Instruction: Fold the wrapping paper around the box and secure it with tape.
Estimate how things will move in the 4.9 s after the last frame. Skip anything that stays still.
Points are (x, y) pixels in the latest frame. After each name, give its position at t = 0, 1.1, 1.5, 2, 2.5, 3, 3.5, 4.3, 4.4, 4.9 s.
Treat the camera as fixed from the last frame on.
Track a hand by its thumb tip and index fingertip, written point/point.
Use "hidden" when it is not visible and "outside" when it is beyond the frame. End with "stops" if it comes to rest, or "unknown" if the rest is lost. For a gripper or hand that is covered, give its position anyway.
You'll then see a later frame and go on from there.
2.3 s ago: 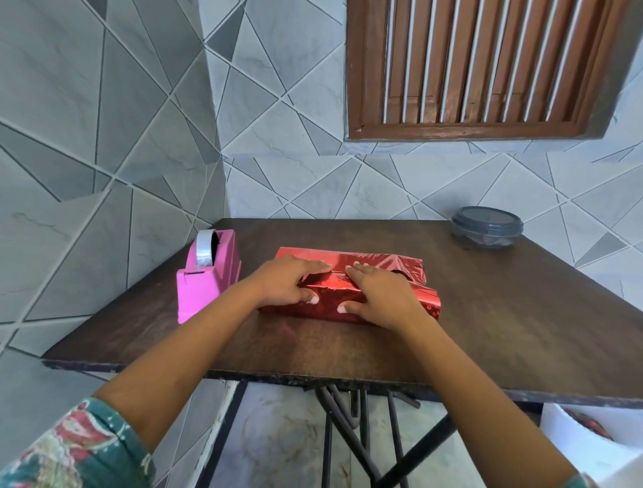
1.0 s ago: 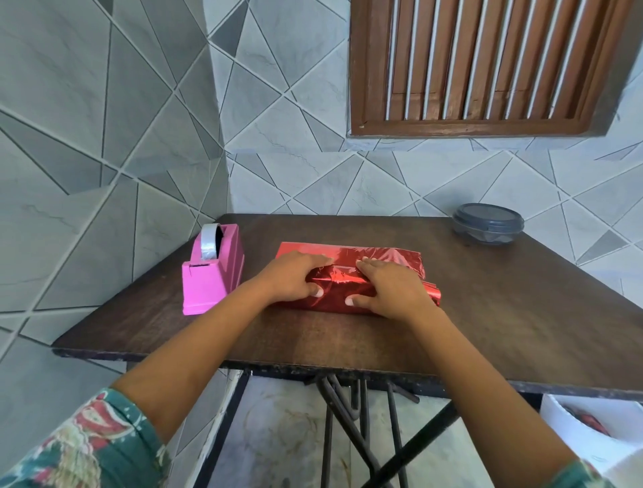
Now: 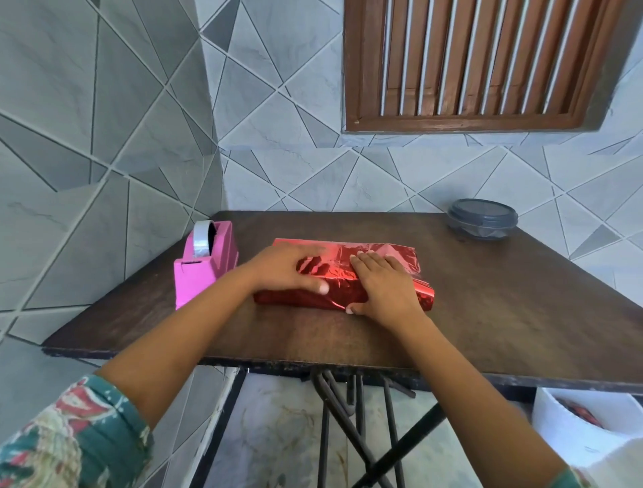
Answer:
box in red foil wrapping paper: (342, 275) (335, 265) (335, 265) (336, 272) (332, 277) (330, 269) (336, 270) (341, 276) stops
left hand: (327, 288)/(329, 249) (319, 188)/(327, 192) (320, 194)/(327, 197) (321, 203)/(327, 207) (323, 213)/(325, 218) (325, 203)/(328, 209) (321, 228)/(328, 234) (319, 294)/(330, 253) (324, 292)/(330, 254) (323, 285)/(330, 249)
right hand: (344, 301)/(349, 246) (325, 302)/(328, 248) (320, 305)/(329, 254) (315, 241)/(333, 247) (315, 242)/(331, 246) (329, 258)/(342, 243) (392, 233)/(383, 232) (379, 255)/(378, 247) (349, 276)/(356, 241) (349, 289)/(350, 250)

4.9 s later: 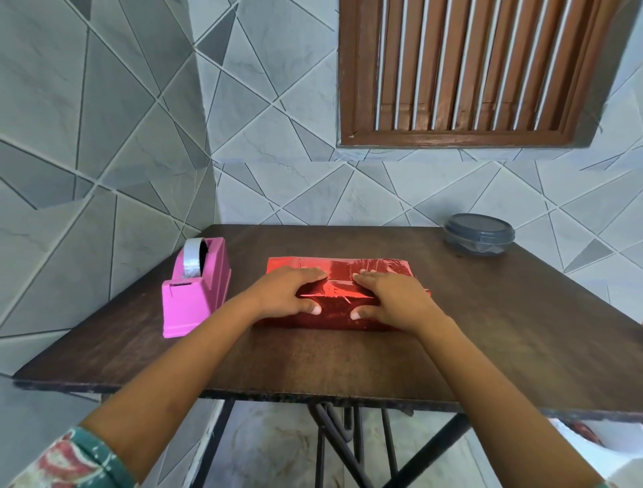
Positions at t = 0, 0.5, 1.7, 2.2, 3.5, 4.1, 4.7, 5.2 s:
left hand: (321, 307)/(327, 267) (320, 307)/(326, 268) (193, 279)/(188, 292) (189, 272)/(183, 274) (291, 251)/(293, 257) (329, 261)/(331, 270) (326, 276)/(321, 272) (327, 282)/(311, 290)
right hand: (348, 311)/(349, 269) (329, 316)/(337, 267) stops

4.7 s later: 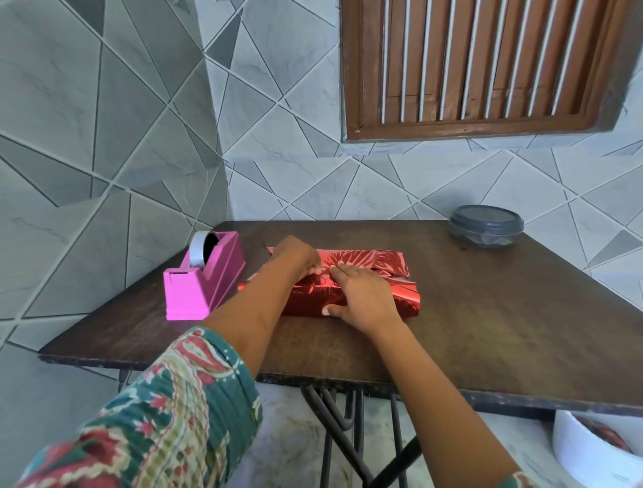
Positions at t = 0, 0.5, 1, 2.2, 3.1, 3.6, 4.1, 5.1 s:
left hand: (318, 267)/(311, 262) (318, 272)/(299, 278) (314, 249)/(318, 250) (290, 294)/(295, 261) (189, 237)/(188, 248) (189, 264)/(184, 270) (192, 269)/(187, 277) (188, 272)/(182, 274)
right hand: (320, 303)/(327, 257) (319, 303)/(328, 257) (320, 304)/(328, 257) (310, 297)/(328, 258) (285, 296)/(288, 260) stops

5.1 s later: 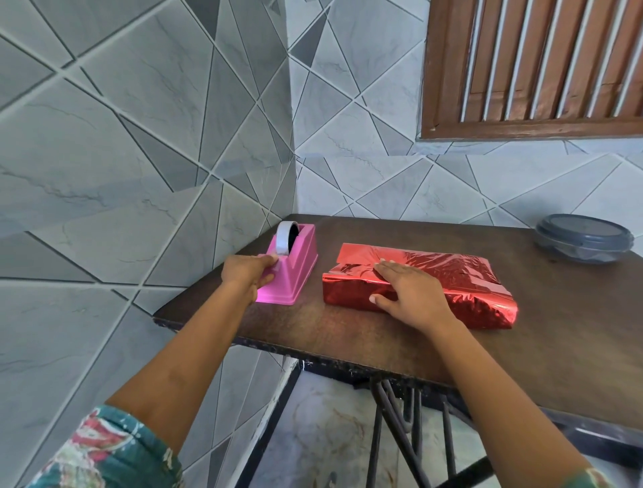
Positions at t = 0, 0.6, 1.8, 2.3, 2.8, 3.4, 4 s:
left hand: (277, 259)/(269, 261) (271, 264)/(267, 263) (366, 256)/(360, 250) (365, 261)/(368, 263) (365, 263)/(364, 267) (338, 264)/(332, 266) (360, 254)/(346, 260)

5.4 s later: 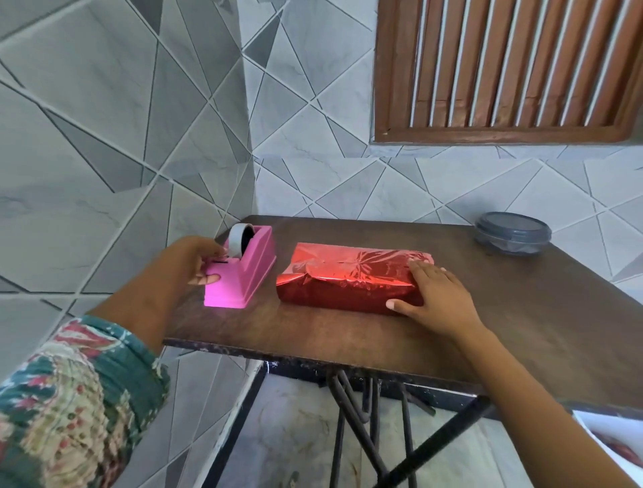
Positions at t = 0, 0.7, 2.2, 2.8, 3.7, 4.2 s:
left hand: (228, 258)/(223, 266) (222, 253)/(225, 253) (200, 286)/(195, 291) (303, 230)/(306, 223) (388, 252)/(390, 255) (398, 258)/(397, 259)
right hand: (386, 298)/(407, 254) (376, 292)/(394, 256) (377, 292)/(394, 258) (377, 292)/(394, 255) (384, 292)/(409, 244) (384, 292)/(409, 246)

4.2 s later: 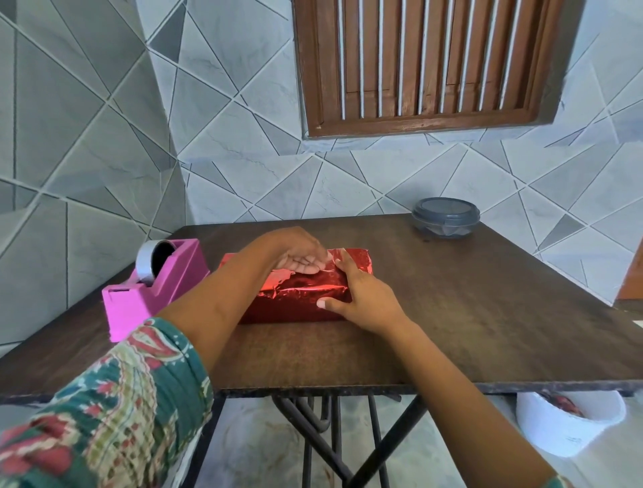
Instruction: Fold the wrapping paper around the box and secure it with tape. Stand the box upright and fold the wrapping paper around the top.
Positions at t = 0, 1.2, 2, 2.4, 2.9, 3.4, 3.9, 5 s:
box in red foil wrapping paper: (296, 287) (301, 286) (291, 288) (290, 288) (291, 289) (294, 287) (298, 289) (289, 262)
left hand: (330, 258)/(330, 260) (326, 268)/(312, 269) (296, 272)/(327, 267) (293, 272)/(322, 268) (298, 269)/(331, 258) (280, 262)/(291, 260) (274, 255)/(257, 269) (253, 275)/(253, 260)
right hand: (317, 297)/(340, 244) (317, 296)/(336, 248) (317, 298)/(330, 263) (316, 298)/(329, 261) (316, 298)/(329, 263) (319, 296)/(330, 259) (345, 265)/(384, 275) (314, 265)/(325, 221)

